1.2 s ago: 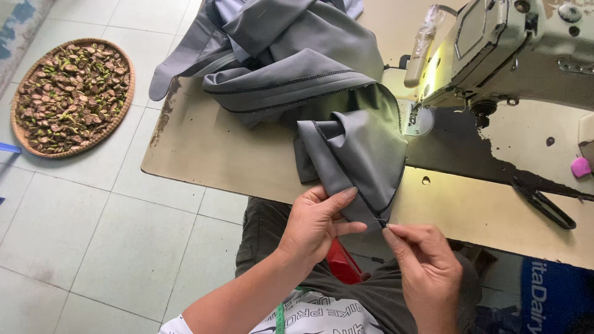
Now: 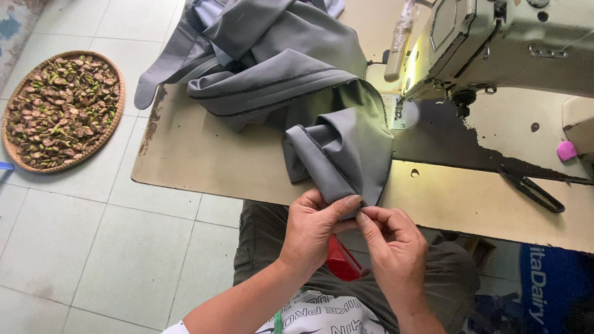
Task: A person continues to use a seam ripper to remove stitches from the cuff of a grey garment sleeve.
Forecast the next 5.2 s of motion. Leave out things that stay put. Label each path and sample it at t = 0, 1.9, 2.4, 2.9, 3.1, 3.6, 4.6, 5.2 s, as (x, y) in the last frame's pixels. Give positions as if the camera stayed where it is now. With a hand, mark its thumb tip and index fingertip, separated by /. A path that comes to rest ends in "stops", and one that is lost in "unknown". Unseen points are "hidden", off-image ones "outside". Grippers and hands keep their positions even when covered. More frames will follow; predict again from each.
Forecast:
sewing needle with white thread: (360, 209) hidden hidden hidden (430, 235) (380, 192) hidden hidden
left hand: (355, 203)/(352, 200) (351, 185)/(343, 186) (307, 173)/(312, 180) (347, 191)/(343, 188) (338, 192)/(345, 191) (353, 214)/(356, 210) (315, 135)/(312, 122) (317, 189)/(323, 186)
right hand: (363, 220)/(361, 219) outside unknown

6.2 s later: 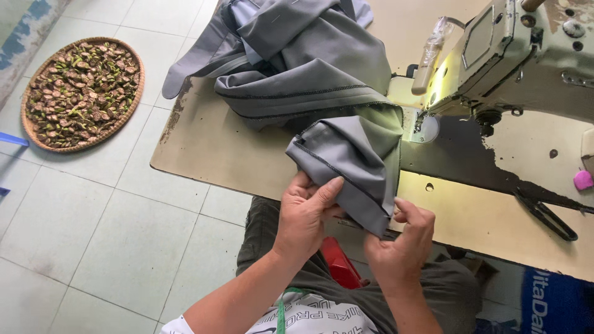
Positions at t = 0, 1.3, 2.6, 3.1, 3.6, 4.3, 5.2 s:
sewing needle with white thread: (396, 207) (422, 207) hidden hidden hidden hidden hidden
left hand: (338, 185)/(334, 174) (348, 198)/(349, 187) (321, 217)/(322, 212) (330, 208)/(336, 206) (335, 208)/(339, 210) (333, 212)/(330, 201) (335, 214)/(332, 204)
right hand: (384, 231)/(400, 206) (422, 221)/(431, 217) (362, 204)/(359, 202) (353, 213)/(353, 219) (358, 218)/(355, 214) (359, 216)/(356, 212) (347, 217)/(346, 219)

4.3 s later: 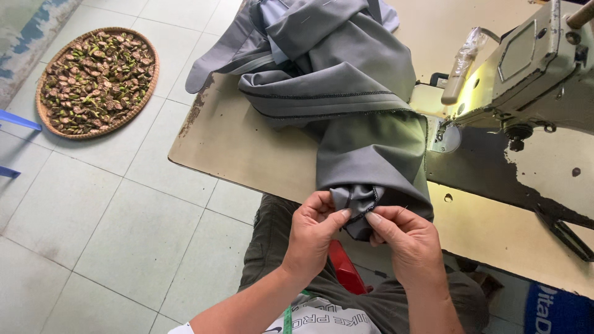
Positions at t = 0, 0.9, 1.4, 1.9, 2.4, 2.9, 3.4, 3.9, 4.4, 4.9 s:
left hand: (349, 216)/(346, 205) (351, 219)/(348, 208) (347, 210)/(344, 201) (352, 215)/(347, 208) (362, 230)/(346, 194) (341, 225)/(332, 194) (369, 224)/(365, 219) (358, 203)/(358, 209) (356, 221)/(347, 196) (360, 218)/(350, 202)
right hand: (373, 221)/(371, 218) (362, 222)/(361, 223) (377, 220)/(376, 226) (379, 213)/(373, 225) (380, 215)/(377, 222) (378, 214)/(372, 219) (353, 240)/(384, 225) (392, 243)/(368, 229) (386, 240)/(363, 232) (357, 249)/(367, 225)

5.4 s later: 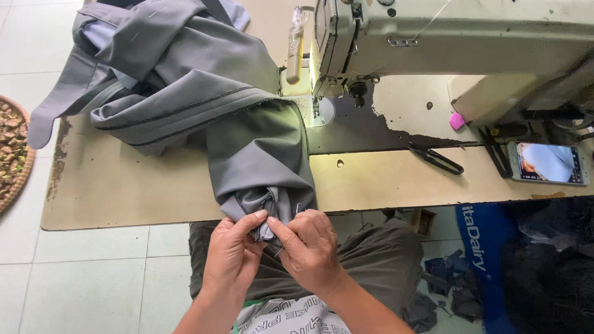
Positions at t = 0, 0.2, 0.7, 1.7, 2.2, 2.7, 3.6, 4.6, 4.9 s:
sewing needle with white thread: hidden hidden (291, 247) (267, 221) (256, 209) hidden hidden hidden (338, 184)
left hand: (265, 215)/(252, 220) (269, 215)/(257, 215) (265, 223)/(259, 211) (253, 239)/(252, 232) (244, 229)/(241, 218) (253, 239)/(251, 225) (246, 223)/(241, 208) (225, 201)/(226, 193) (182, 193)/(191, 191)
right hand: (290, 231)/(272, 223) (284, 238)/(276, 225) (283, 231)/(279, 222) (272, 222)/(280, 232) (267, 212)/(268, 215) (274, 210)/(274, 214) (251, 203)/(247, 203) (250, 253)/(274, 230) (337, 198)/(347, 193)

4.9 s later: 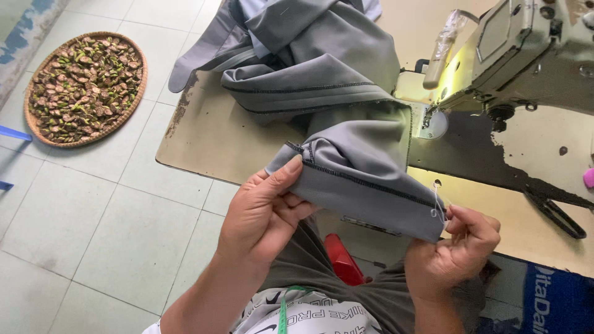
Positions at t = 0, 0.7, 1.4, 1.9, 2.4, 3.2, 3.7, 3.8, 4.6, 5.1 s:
sewing needle with white thread: (446, 205) (401, 195) (377, 164) (406, 151) hidden hidden hidden hidden (400, 210) (386, 200)
left hand: (297, 167)/(302, 167) (348, 169)/(346, 156) (356, 204)/(357, 192) (337, 177)/(330, 162) (335, 185)/(332, 167) (318, 159)/(330, 149) (303, 151)/(307, 145) (319, 165)/(317, 152) (318, 171)/(319, 164) (325, 179)/(330, 177)
right hand: (439, 219)/(457, 217) (391, 226)/(406, 206) (379, 174)/(384, 166) (405, 161)/(403, 160) (348, 184)/(349, 190) (366, 242)/(387, 218) (399, 220)/(397, 218) (400, 222)/(395, 220) (394, 222)/(409, 219) outside

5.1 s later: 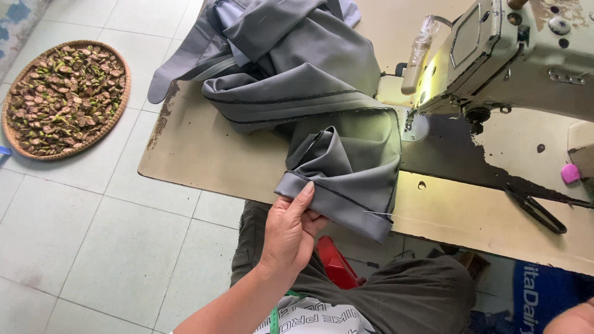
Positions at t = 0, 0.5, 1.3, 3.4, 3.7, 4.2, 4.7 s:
sewing needle with white thread: (373, 208) (357, 199) (353, 210) hidden hidden hidden (386, 241)
left hand: (311, 190)/(317, 187) (340, 213)/(337, 198) (331, 201)/(330, 195) (341, 200)/(344, 202) (358, 216)/(360, 220) (325, 200)/(333, 200) (342, 213)/(330, 188)
right hand: (592, 282)/(576, 277) (367, 218)/(361, 206) (367, 230)/(359, 217) unknown

